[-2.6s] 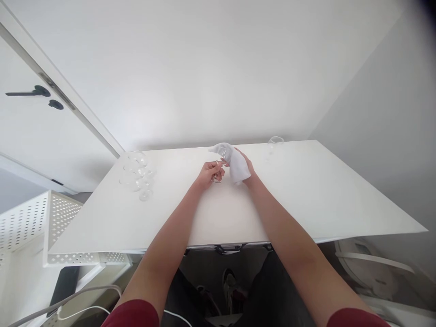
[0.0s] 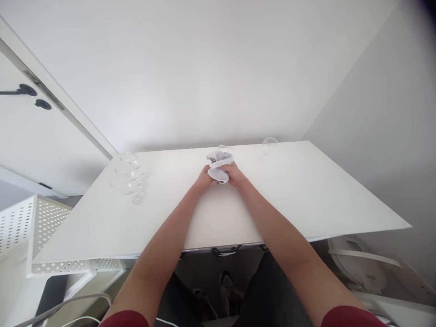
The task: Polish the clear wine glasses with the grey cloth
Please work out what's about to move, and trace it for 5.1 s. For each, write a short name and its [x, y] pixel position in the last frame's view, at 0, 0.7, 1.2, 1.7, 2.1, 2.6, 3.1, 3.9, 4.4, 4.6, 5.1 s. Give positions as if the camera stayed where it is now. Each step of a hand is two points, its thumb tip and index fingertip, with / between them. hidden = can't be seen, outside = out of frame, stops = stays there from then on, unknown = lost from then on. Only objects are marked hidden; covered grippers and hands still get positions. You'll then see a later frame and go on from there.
grey cloth: [219, 167] [230, 158] [213, 163] [215, 167] [212, 165] [212, 171] [209, 171] [227, 158] [229, 158] [225, 160] [210, 179]
clear wine glass: [222, 159] [227, 160] [217, 154] [213, 156] [204, 159] [204, 160] [193, 159] [209, 160] [211, 161] [206, 161] [202, 158]
left hand: [221, 173]/[219, 175] [221, 172]/[219, 178] [215, 174]/[213, 175] [201, 155]/[211, 155] [208, 156]/[208, 153] [202, 153]/[208, 154] [190, 154]/[197, 157] [219, 162]/[203, 154] [221, 164]/[207, 155] [216, 160]/[203, 154] [210, 157]/[200, 150]
right hand: [217, 164]/[215, 159] [236, 149]/[232, 150] [212, 162]/[211, 161] [213, 162]/[209, 166] [208, 169]/[207, 167] [209, 167]/[210, 168] [206, 167]/[203, 168] [220, 159]/[221, 158] [222, 159]/[223, 160] [222, 161]/[222, 164] [215, 180]/[204, 174]

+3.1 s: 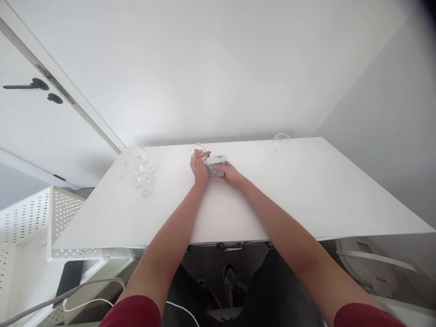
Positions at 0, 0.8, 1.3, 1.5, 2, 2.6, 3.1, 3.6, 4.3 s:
grey cloth: [216, 166] [235, 153] [237, 154] [232, 156] [217, 175] [226, 183] [274, 183] [273, 179] [238, 161]
clear wine glass: [201, 154] [217, 156] [219, 156] [214, 157] [209, 153] [227, 155] [277, 159] [274, 159] [277, 154]
left hand: [197, 149]/[205, 152] [227, 158]/[211, 149] [230, 160]/[215, 151] [224, 156]/[211, 150] [218, 152]/[208, 145] [229, 160]/[221, 146] [223, 155]/[223, 156] [220, 153]/[224, 163] [227, 157]/[232, 157]
right hand: [213, 163]/[210, 163] [228, 154]/[229, 154] [229, 155]/[231, 156] [230, 157]/[230, 159] [222, 176]/[210, 170] [228, 181]/[225, 173] [275, 183]/[273, 172] [274, 180]/[275, 168] [235, 163]/[233, 164]

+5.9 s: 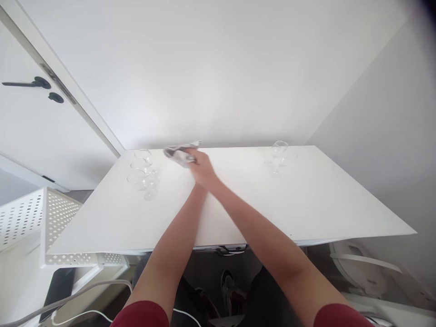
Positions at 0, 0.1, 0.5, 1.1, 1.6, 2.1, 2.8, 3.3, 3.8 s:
grey cloth: [181, 154] [138, 170] [138, 169] [225, 141] [220, 162] [216, 169] stops
clear wine glass: [138, 180] [138, 180] [137, 180] [215, 141] [200, 161] [203, 163] [203, 165] stops
right hand: [185, 162]/[177, 156] [154, 177]/[138, 175] [151, 180]/[129, 183] [227, 147]/[225, 138] [218, 161]/[220, 161] [217, 174]/[212, 153] stops

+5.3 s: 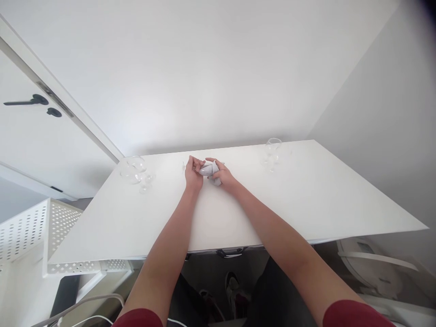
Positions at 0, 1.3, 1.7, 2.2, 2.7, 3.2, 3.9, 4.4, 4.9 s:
grey cloth: [211, 171] [220, 159] [221, 158] [219, 157] [224, 159] [224, 162] [225, 162] [217, 162] [213, 169]
clear wine glass: [201, 168] [218, 158] [217, 157] [216, 156] [225, 162] [226, 164] [227, 164] [218, 159] [211, 158]
left hand: [192, 155]/[196, 165] [216, 162]/[219, 169] [220, 162]/[219, 171] [219, 162]/[216, 172] [223, 165]/[224, 175] [225, 168]/[224, 177] [227, 169]/[223, 178] [217, 165]/[212, 165] [197, 156]/[201, 158]
right hand: [214, 176]/[208, 159] [229, 151]/[220, 158] [227, 152]/[222, 154] [223, 154]/[219, 159] [231, 154]/[226, 150] [233, 153]/[227, 150] [233, 152]/[231, 151] [219, 156]/[220, 153] unknown

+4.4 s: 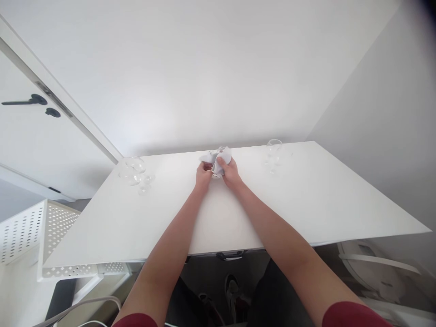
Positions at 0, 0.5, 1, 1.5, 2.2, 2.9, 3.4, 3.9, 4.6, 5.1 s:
grey cloth: [217, 163] [214, 170] [210, 178] [214, 170] [224, 163] [222, 159] [211, 169] [223, 162] [209, 178] [209, 184]
clear wine glass: [219, 160] [212, 159] [202, 165] [197, 163] [207, 161] [206, 158] [204, 160] [205, 159] [201, 158] [207, 159]
left hand: [218, 166]/[212, 166] [197, 157]/[201, 159] [206, 156]/[208, 158] [194, 155]/[198, 155] [215, 163]/[205, 152] [204, 157]/[207, 153] [199, 155]/[208, 155] [202, 157]/[206, 152] [205, 158]/[198, 152] [211, 159]/[205, 152]

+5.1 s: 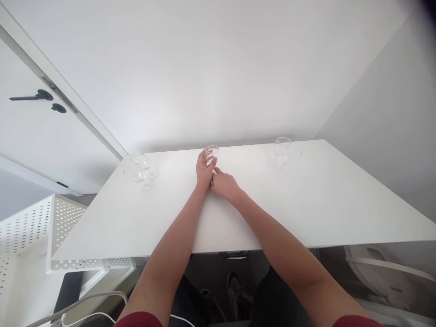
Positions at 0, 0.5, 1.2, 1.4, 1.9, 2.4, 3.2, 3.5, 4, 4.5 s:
grey cloth: [213, 183] [220, 178] hidden hidden hidden [212, 177] [212, 180] [219, 172] [222, 164] [222, 159]
clear wine glass: [212, 157] [231, 154] [265, 148] stops
clear wine glass: [136, 173] [136, 173] [136, 173] [136, 173] [136, 173] [136, 173] [137, 173] [157, 165] [196, 160] [199, 162]
left hand: [215, 156]/[209, 150] [216, 157]/[216, 151] [217, 157]/[219, 156] [216, 157]/[219, 157] [202, 155]/[205, 159] [153, 165]/[165, 164] [137, 182]/[142, 173] [149, 166]/[156, 159] [190, 155]/[194, 153] [190, 155]/[195, 157]
right hand: [214, 183]/[210, 179] [223, 182]/[223, 178] [243, 169]/[253, 161] [244, 169]/[253, 160] [224, 175]/[229, 166] [215, 176]/[211, 178] [215, 177]/[211, 179] [218, 164]/[217, 164] [233, 155]/[234, 155] [232, 159]/[235, 163]

